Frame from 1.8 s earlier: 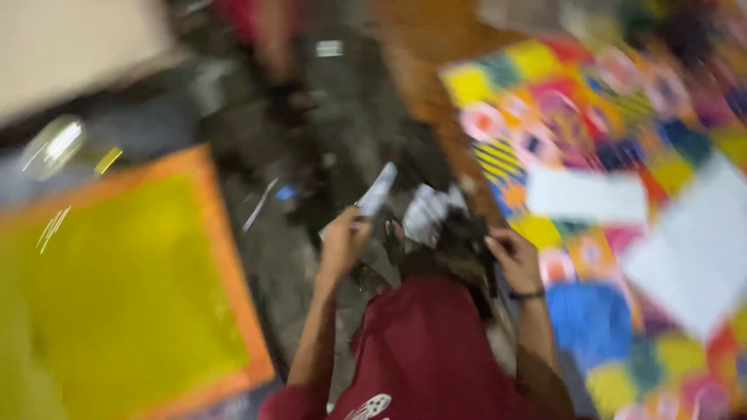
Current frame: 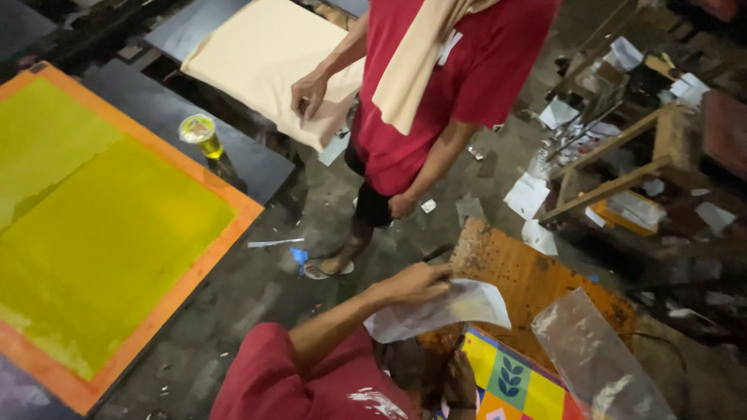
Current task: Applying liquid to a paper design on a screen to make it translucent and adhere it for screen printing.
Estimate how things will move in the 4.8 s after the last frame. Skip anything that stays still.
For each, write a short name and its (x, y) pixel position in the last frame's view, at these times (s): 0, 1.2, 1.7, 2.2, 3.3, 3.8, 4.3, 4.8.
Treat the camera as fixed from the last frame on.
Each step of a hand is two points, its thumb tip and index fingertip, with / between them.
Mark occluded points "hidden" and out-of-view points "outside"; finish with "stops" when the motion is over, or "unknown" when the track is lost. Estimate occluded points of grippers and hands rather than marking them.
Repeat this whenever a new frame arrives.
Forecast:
white paper with grey printed design: (444, 309) (288, 290) (184, 283) (130, 247) (109, 220) stops
black squeegee strip: hidden (349, 323) (278, 305) (209, 214) (177, 183) stops
left hand: (449, 288)/(451, 283) (201, 261)/(199, 265) (73, 297)/(79, 305) (24, 283)/(33, 286) (46, 262)/(28, 265) (26, 267)/(21, 272) (27, 270)/(32, 279) (33, 268)/(38, 275)
right hand: (446, 362)/(446, 346) (353, 319)/(354, 316) (277, 297)/(279, 295) (205, 212)/(210, 207) (167, 180)/(173, 176) stops

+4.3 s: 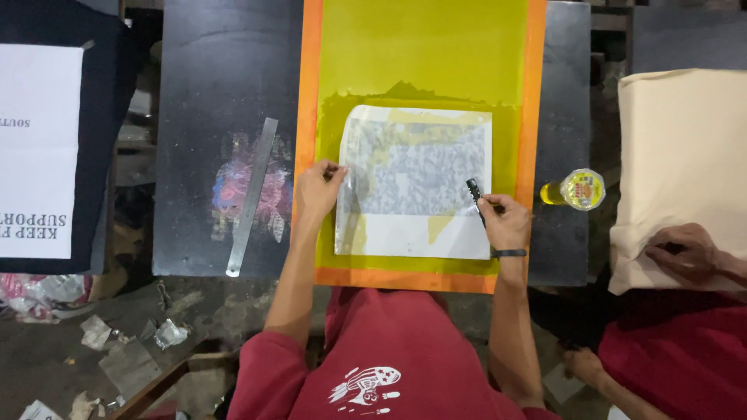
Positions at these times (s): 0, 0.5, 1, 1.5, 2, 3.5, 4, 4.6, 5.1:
white paper with grey printed design: (414, 182) (417, 180) (422, 178) (427, 179) (430, 178) (428, 175) (431, 172) (427, 190) (426, 191)
black squeegee strip: (480, 205) (483, 210) (487, 211) (493, 214) (494, 217) (494, 218) (497, 218) (498, 231) (497, 229)
left hand: (348, 171)/(340, 173) (349, 167)/(344, 170) (350, 166)/(347, 171) (359, 165)/(354, 169) (359, 163)/(356, 168) (356, 161)/(355, 168) (361, 160)/(356, 166) (359, 190)/(354, 197) (358, 189)/(355, 195)
right hand: (481, 201)/(486, 198) (483, 202)/(488, 201) (485, 202)/(492, 202) (492, 203)/(498, 204) (493, 204)/(500, 205) (493, 204)/(499, 205) (497, 206)/(504, 207) (498, 218)/(501, 219) (496, 215)/(500, 216)

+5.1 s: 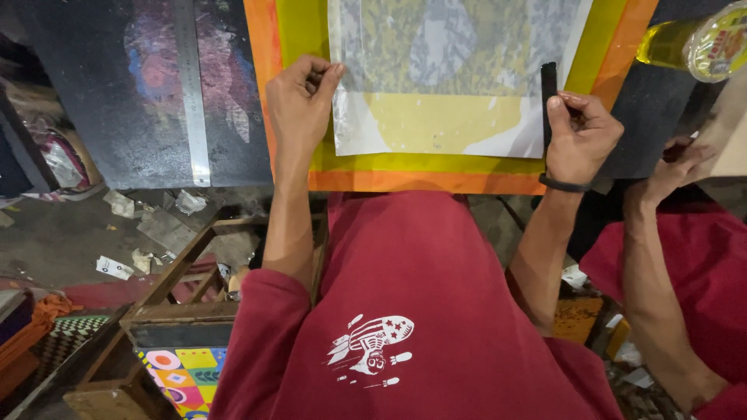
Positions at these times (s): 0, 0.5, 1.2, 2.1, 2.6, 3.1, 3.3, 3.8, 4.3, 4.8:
white paper with grey printed design: (449, 61) (451, 65) (450, 65) (454, 19) (452, 15) (456, 3) (454, 13) (456, 9) (450, 21) (447, 19)
black squeegee strip: (550, 114) (551, 112) (552, 113) (550, 102) (562, 79) (566, 72) (567, 78) (464, 68) (446, 46) outside
left hand: (340, 67)/(337, 76) (341, 63)/(339, 74) (342, 62)/(337, 74) (339, 25)/(329, 32) outside outside outside (352, 115)/(343, 120) (354, 121)/(344, 133) (353, 121)/(345, 138)
right hand: (554, 94)/(558, 93) (556, 94)/(561, 94) (556, 93)/(561, 95) (555, 79)/(565, 82) (564, 53)/(575, 54) (575, 44)/(579, 48) (576, 48)/(580, 51) (454, 63)/(450, 57) (420, 40)/(423, 39) outside

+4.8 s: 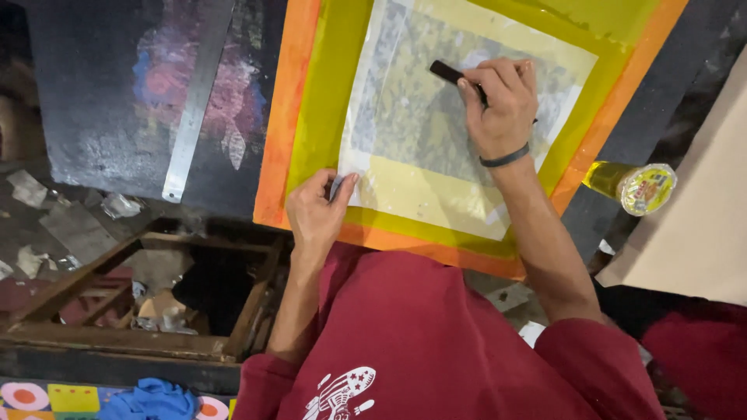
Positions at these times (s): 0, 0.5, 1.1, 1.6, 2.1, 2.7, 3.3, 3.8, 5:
black squeegee strip: (482, 92) (511, 60) (434, 159) (426, 96) (456, 147) (476, 191) stops
plastic cup of yellow oil: (633, 186) (633, 186) (633, 186) (633, 186) (633, 186) (632, 188) (537, 120) (436, 82) (636, 190)
left hand: (354, 176)/(341, 189) (353, 179)/(338, 192) (350, 188)/(341, 197) (347, 190)/(341, 198) (346, 180)/(337, 181) (342, 164)/(331, 174) (357, 173)/(345, 174) (351, 171)/(344, 171) (352, 165)/(344, 174)
right hand: (460, 76)/(466, 77) (489, 34)/(494, 40) (410, 153)/(409, 154) (402, 86)/(410, 87) (444, 132)/(447, 130) (580, 181)/(648, 185) (502, 139)/(545, 100) (432, 108)/(468, 69) (611, 160)/(648, 171)

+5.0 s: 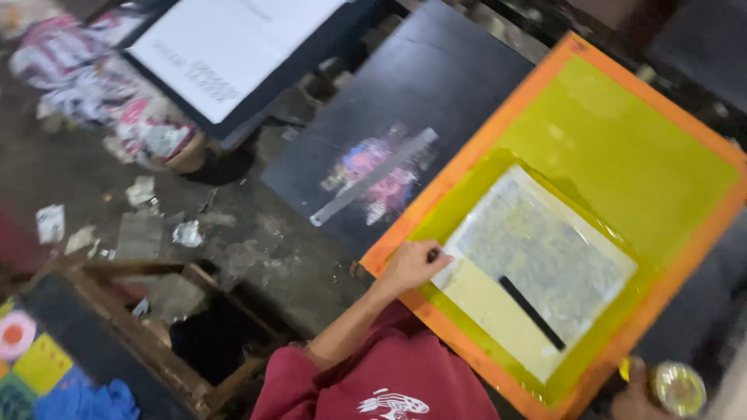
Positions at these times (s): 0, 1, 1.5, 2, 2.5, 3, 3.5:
left hand: (451, 256)/(439, 263) (447, 259)/(438, 260) (446, 260)/(437, 262) (458, 250)/(452, 247) (460, 232)/(456, 234) (460, 228)/(456, 235) (463, 234)/(457, 234)
right hand: (642, 359)/(676, 382) (495, 231)/(507, 203) (490, 226)/(498, 199) (484, 237)/(487, 210) (462, 251)/(469, 223) (496, 230)/(518, 211) (475, 238)/(482, 214)

